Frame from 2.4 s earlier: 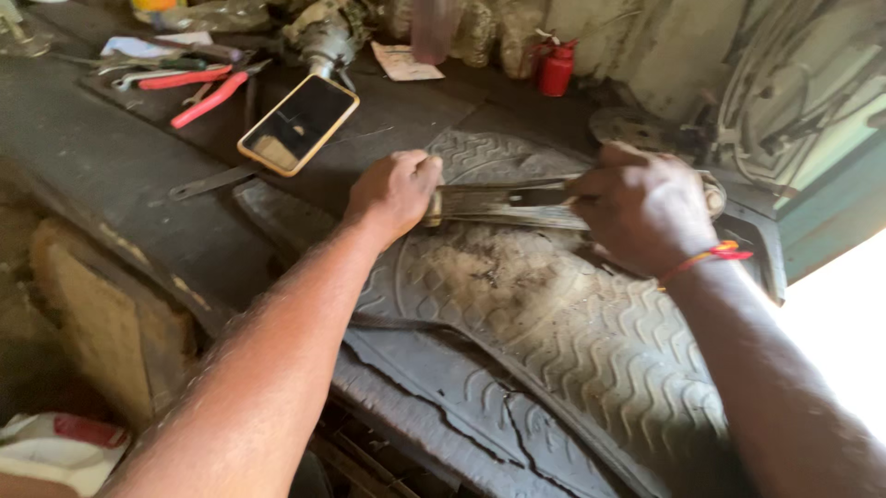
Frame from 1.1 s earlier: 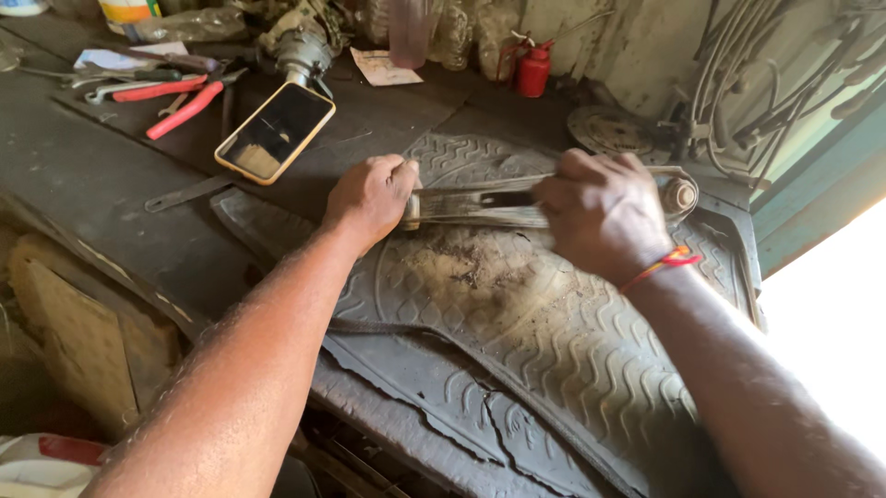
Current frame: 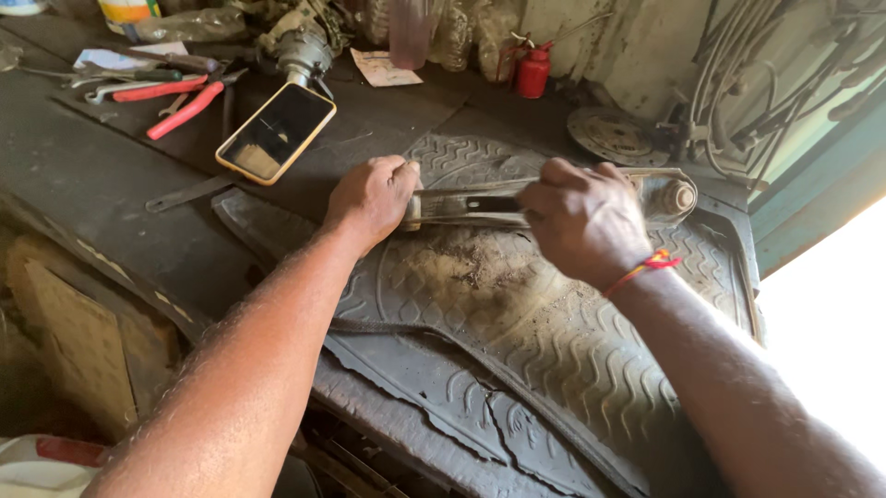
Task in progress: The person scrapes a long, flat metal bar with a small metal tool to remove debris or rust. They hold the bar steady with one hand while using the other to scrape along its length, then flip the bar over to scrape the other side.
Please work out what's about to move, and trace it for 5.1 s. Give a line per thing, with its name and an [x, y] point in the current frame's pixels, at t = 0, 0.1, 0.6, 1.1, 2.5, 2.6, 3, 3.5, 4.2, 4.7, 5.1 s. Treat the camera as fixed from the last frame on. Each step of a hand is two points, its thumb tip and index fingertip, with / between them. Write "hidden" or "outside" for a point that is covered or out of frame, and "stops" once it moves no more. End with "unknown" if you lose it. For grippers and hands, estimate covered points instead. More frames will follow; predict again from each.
small flat metal scraper blade: [509, 203] [512, 202] [514, 201] [511, 200] [515, 197] [524, 204] [497, 205] [486, 204] [546, 200] [536, 210] [527, 213]
left hand: [413, 163]/[409, 186] [412, 165]/[411, 187] [409, 166]/[407, 186] [408, 164]/[407, 186] [429, 174]/[415, 188] stops
right hand: [529, 208]/[524, 210] [535, 208]/[529, 207] [537, 206]/[530, 207] [529, 207]/[528, 206] [542, 202]/[539, 197] [549, 208]/[546, 207] [528, 204]/[510, 204] [518, 210]/[511, 215] [575, 194]/[572, 193] [558, 208]/[563, 207] [553, 205]/[549, 214]

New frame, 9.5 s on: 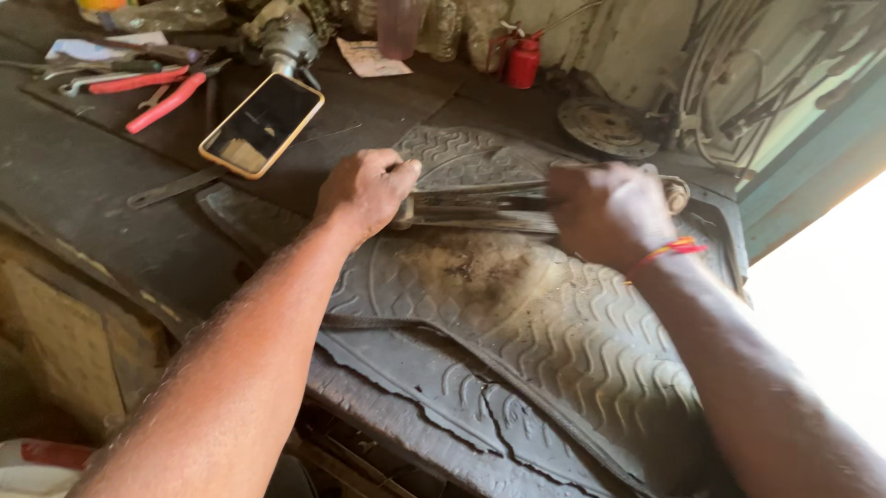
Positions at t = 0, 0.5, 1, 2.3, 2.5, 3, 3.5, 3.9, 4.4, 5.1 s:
small flat metal scraper blade: [537, 203] [501, 205] [482, 207] [452, 198] [452, 201] [457, 196] [482, 201] [509, 197] [550, 199] [522, 214]
right hand: [560, 202]/[556, 202] [519, 205]/[522, 206] [502, 208]/[501, 205] [480, 214]/[465, 204] [488, 214]/[465, 210] [489, 207]/[471, 205] [517, 180]/[490, 199] [545, 185]/[520, 198] [582, 195]/[566, 193] [547, 221]/[540, 214]

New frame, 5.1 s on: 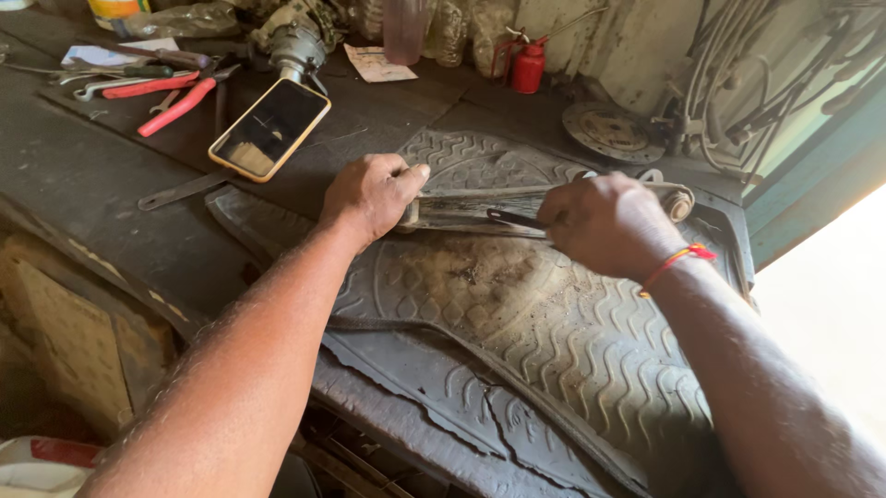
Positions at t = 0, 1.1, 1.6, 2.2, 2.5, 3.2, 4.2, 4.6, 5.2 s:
small flat metal scraper blade: [529, 220] [516, 215] [510, 222] [491, 211] [472, 216] [488, 218] [487, 226] [502, 242] [502, 242]
right hand: [555, 228]/[547, 221] [542, 218]/[533, 216] [529, 233]/[525, 220] [521, 217]/[511, 214] [504, 226]/[493, 220] [525, 221]/[515, 222] [508, 239]/[503, 226] [550, 176]/[648, 110] unknown

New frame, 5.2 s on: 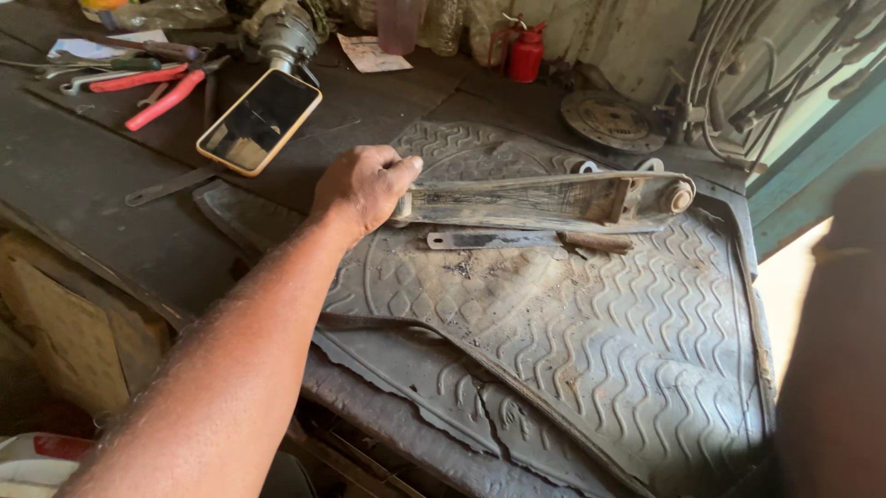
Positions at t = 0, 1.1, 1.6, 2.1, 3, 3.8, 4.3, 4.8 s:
small flat metal scraper blade: [493, 239] [475, 240] [483, 256] [497, 253] [531, 217] [542, 221] [521, 222] [492, 219]

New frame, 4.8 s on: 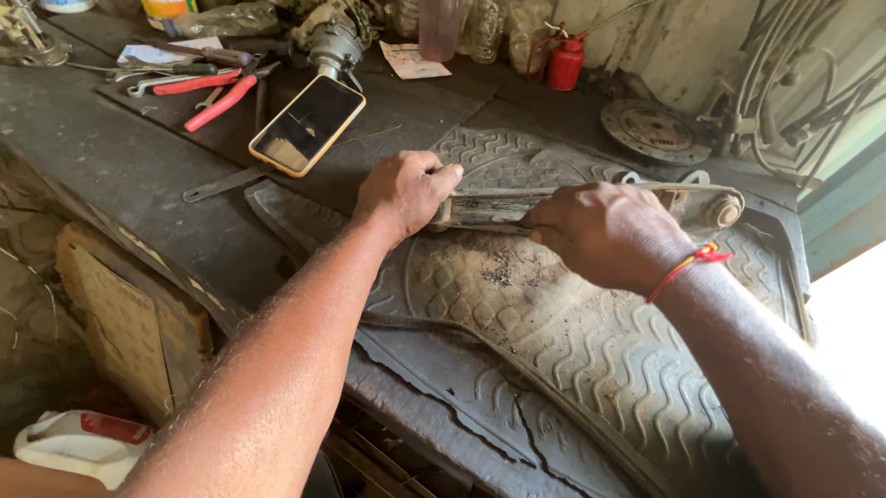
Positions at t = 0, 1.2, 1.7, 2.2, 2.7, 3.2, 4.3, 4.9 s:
small flat metal scraper blade: [526, 225] [567, 226] [521, 227] [546, 231] [578, 229] [600, 231] [591, 230] [569, 234]
right hand: [540, 231]/[537, 224] [562, 244]/[558, 223] [531, 240]/[530, 219] [552, 236]/[554, 217] [569, 237]/[591, 230] [592, 238]/[606, 235] [577, 238]/[599, 231] [571, 239]/[593, 231]

